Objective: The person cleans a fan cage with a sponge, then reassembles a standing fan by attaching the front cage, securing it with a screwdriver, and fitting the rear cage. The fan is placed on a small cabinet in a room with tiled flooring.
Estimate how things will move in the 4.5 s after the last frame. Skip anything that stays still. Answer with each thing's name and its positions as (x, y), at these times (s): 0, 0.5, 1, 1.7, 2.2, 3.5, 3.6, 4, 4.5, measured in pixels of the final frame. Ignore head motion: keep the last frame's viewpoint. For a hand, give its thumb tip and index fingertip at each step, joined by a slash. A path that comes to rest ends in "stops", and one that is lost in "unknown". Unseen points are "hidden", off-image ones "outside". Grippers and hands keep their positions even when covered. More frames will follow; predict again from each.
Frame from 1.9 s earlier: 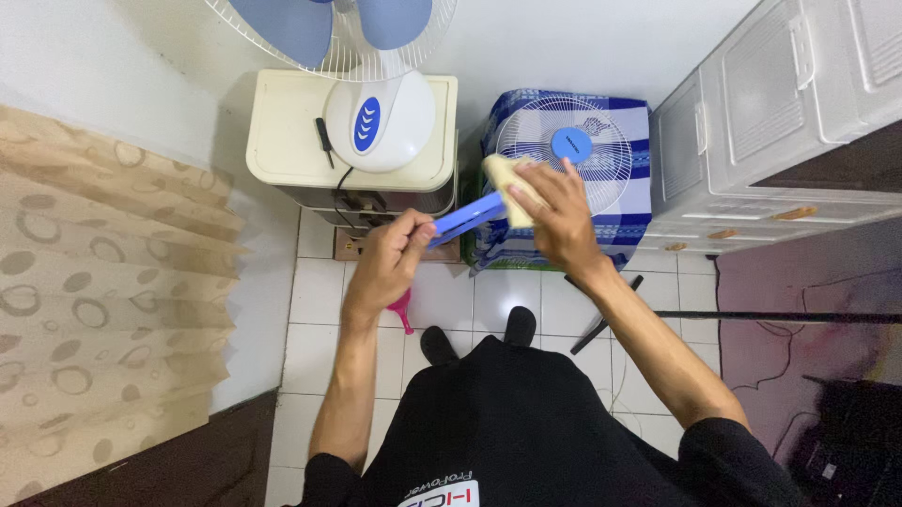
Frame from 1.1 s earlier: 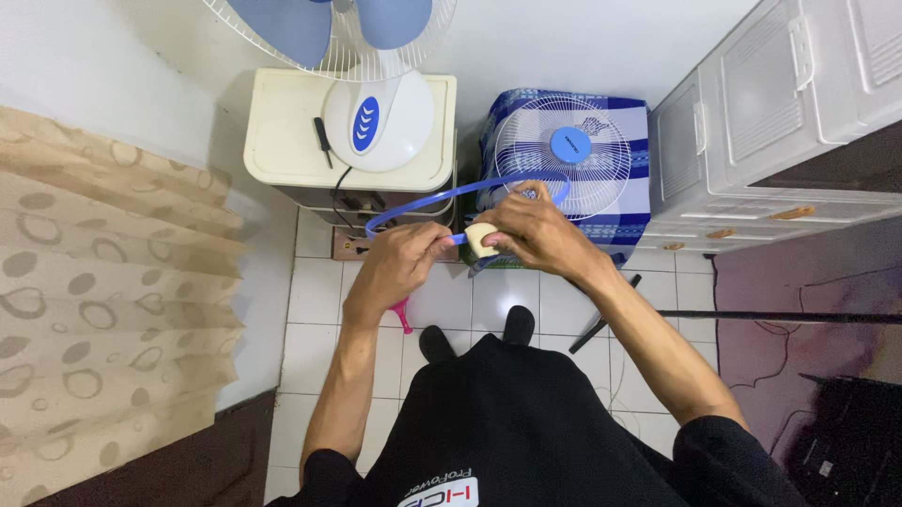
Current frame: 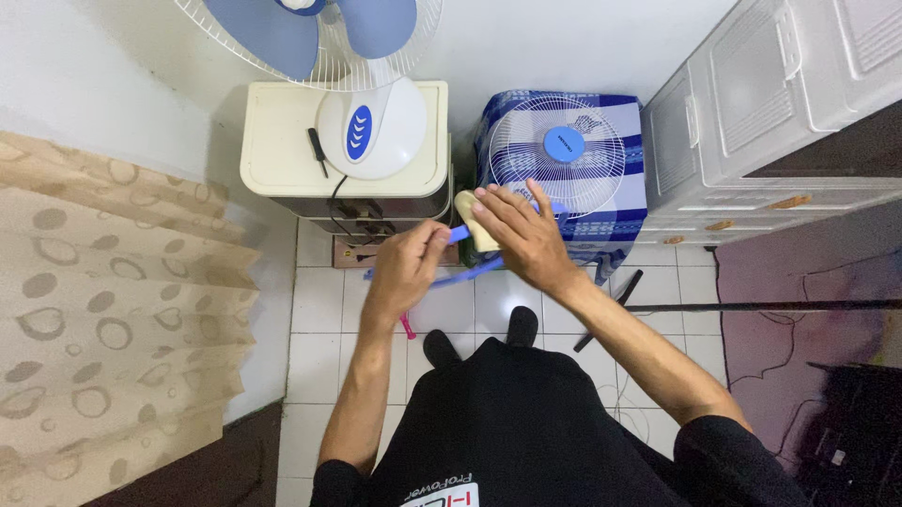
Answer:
blue plastic fan rim ring: (472, 242) (460, 234) (501, 231) (495, 229) (466, 233) (476, 234) (478, 237) (469, 246) (470, 253)
yellow sponge: (475, 221) (528, 169) (461, 234) (517, 166) (535, 160) (538, 175) (546, 172) (500, 197) (518, 199)
left hand: (447, 231)/(446, 235) (397, 224)/(411, 237) (456, 226)/(458, 220) (418, 228)/(433, 224) (412, 245)/(416, 257) (425, 215)/(429, 238) (422, 216)/(428, 237) (430, 221)/(427, 245) (397, 233)/(415, 235)
right hand: (500, 226)/(478, 204) (530, 193)/(539, 158) (478, 238)/(451, 215) (528, 187)/(524, 155) (553, 176)/(542, 146) (548, 194)/(553, 161) (550, 192)/(546, 160) (522, 219)/(508, 194) (534, 196)/(516, 177)

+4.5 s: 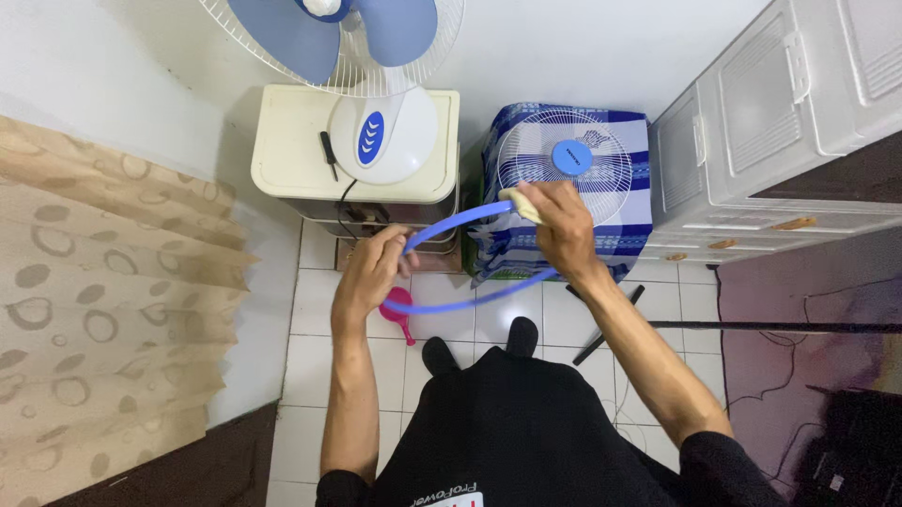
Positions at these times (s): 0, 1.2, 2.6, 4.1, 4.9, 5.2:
blue plastic fan rim ring: (472, 256) (467, 247) (501, 209) (505, 259) (530, 225) (506, 229)
yellow sponge: (521, 204) (478, 219) (538, 175) (556, 211) (599, 181) (557, 187)
left hand: (401, 235)/(418, 237) (425, 239)/(434, 250) (479, 232)/(490, 225) (477, 202)/(475, 219) (488, 195)/(491, 211) (475, 223)/(474, 228)
right hand: (538, 202)/(521, 182) (494, 236)/(488, 215) (531, 211)/(549, 176) (566, 215)/(564, 178) (613, 186)/(609, 175) (566, 184)/(563, 179)

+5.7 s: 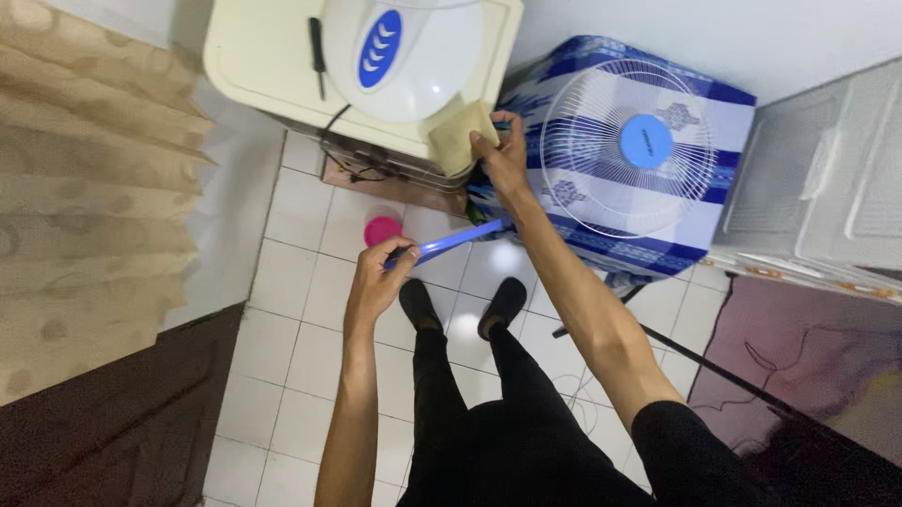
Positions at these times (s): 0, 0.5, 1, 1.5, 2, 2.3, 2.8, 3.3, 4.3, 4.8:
blue plastic fan rim ring: (451, 241) (397, 235) (343, 274) (292, 187) outside outside outside outside outside outside
yellow sponge: (459, 135) (435, 145) (430, 165) stops
left hand: (417, 251)/(416, 251) (366, 239)/(368, 235) (305, 257)/(294, 222) (155, 108)/(121, 64) unknown
right hand: (472, 133)/(490, 116) (446, 158)/(449, 145) (413, 256)/(418, 236) (462, 149)/(454, 109) outside outside outside outside outside outside

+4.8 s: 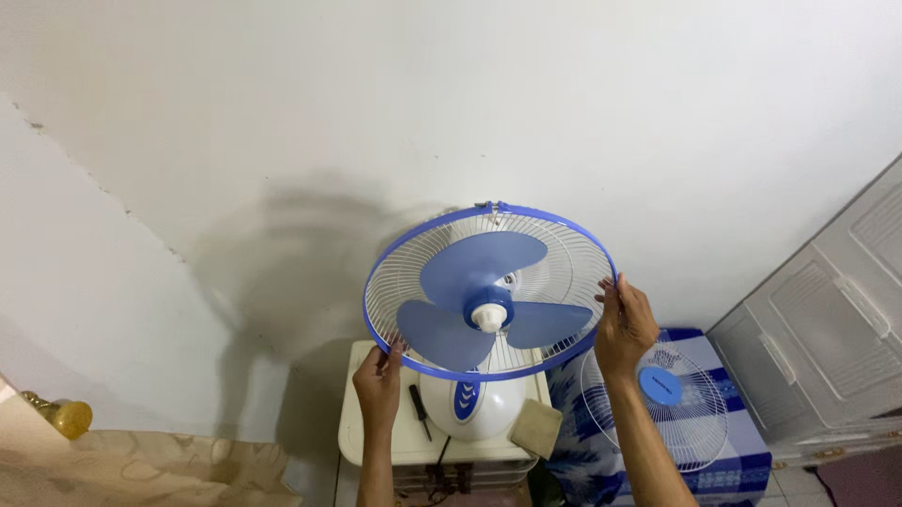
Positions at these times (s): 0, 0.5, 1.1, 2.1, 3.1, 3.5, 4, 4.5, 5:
blue plastic fan rim ring: (489, 293) (494, 280) (501, 269) (493, 271) (484, 282) (485, 286) (486, 287) (488, 272) (481, 266)
right hand: (611, 290)/(614, 275) (600, 313)/(634, 291) (493, 369)/(491, 375) (499, 360)/(497, 360) (555, 261)/(567, 238) (545, 216)/(539, 205) (549, 220)/(542, 214) (578, 230)/(586, 213) (588, 300)/(607, 279)

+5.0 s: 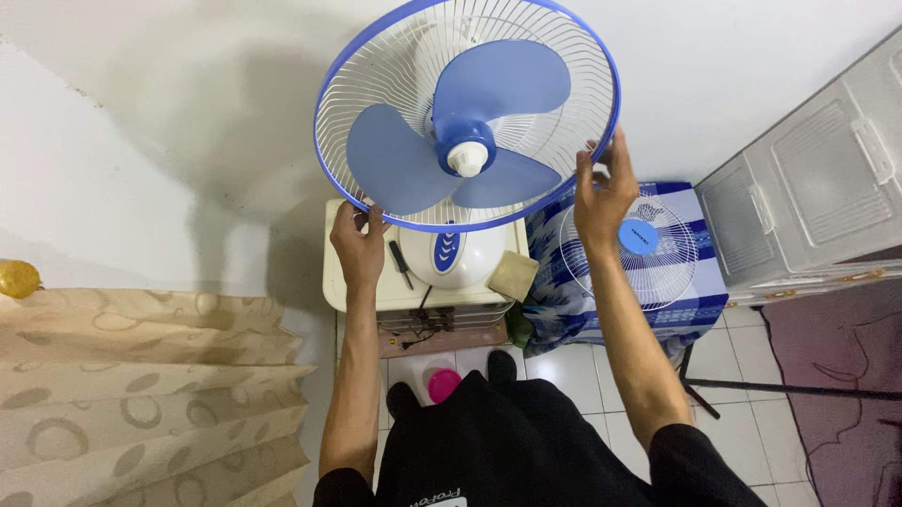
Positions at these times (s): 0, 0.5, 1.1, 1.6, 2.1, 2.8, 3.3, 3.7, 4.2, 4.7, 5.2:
blue plastic fan rim ring: (467, 110) (463, 114) (465, 113) (469, 111) (473, 117) (474, 121) (483, 131) (478, 132) (473, 132) stops
left hand: (379, 207)/(376, 202) (350, 196)/(349, 183) (348, 190)/(350, 178) (333, 180)/(332, 171) (338, 175)/(336, 171) (341, 74)/(347, 70) (387, 55)/(382, 42) (381, 63)/(374, 47) (381, 65)/(371, 51) (385, 63)/(372, 57) (387, 57)/(383, 38)
right hand: (585, 149)/(610, 123) (578, 158)/(599, 133) (581, 157)/(599, 131) (585, 155)/(599, 133) (591, 151)/(597, 140) (589, 154)/(593, 142) (588, 154)/(602, 138) (561, 71)/(580, 34) (534, 41)/(538, 30) stops

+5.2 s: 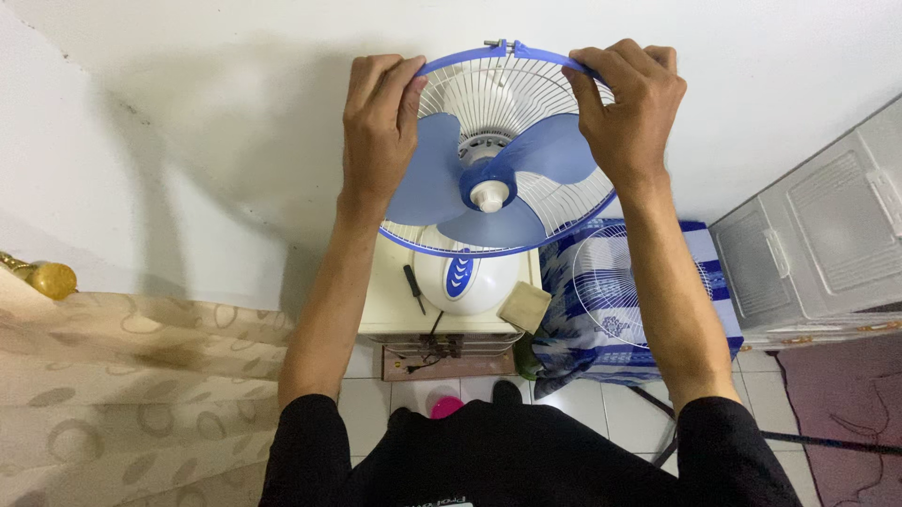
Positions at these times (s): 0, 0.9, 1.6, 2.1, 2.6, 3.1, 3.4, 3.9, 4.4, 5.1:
blue plastic fan rim ring: (498, 151) (501, 143) (496, 154) (496, 154) (496, 154) (496, 154) (496, 154) (496, 154) (485, 165) (483, 165)
black-handled screwdriver: (414, 287) (414, 287) (414, 287) (414, 287) (407, 291) (441, 268) (518, 212) (594, 56) (571, 61) (571, 59)
left hand: (428, 77)/(426, 59) (421, 84)/(408, 48) (388, 279)/(384, 267) (402, 302)/(413, 283) (401, 295)/(406, 282) (443, 279)/(440, 263) (526, 230)/(521, 219) (491, 36)/(488, 9) (487, 61)/(486, 55) (489, 63)/(488, 58)
right hand: (571, 68)/(576, 65) (595, 91)/(616, 54) (441, 295)/(442, 288) (418, 313)/(429, 311) (420, 302)/(424, 307) (456, 279)/(456, 262) (525, 233)/(535, 210) (606, 71)/(606, 49) (583, 77)/(585, 56) (583, 78)/(587, 46)

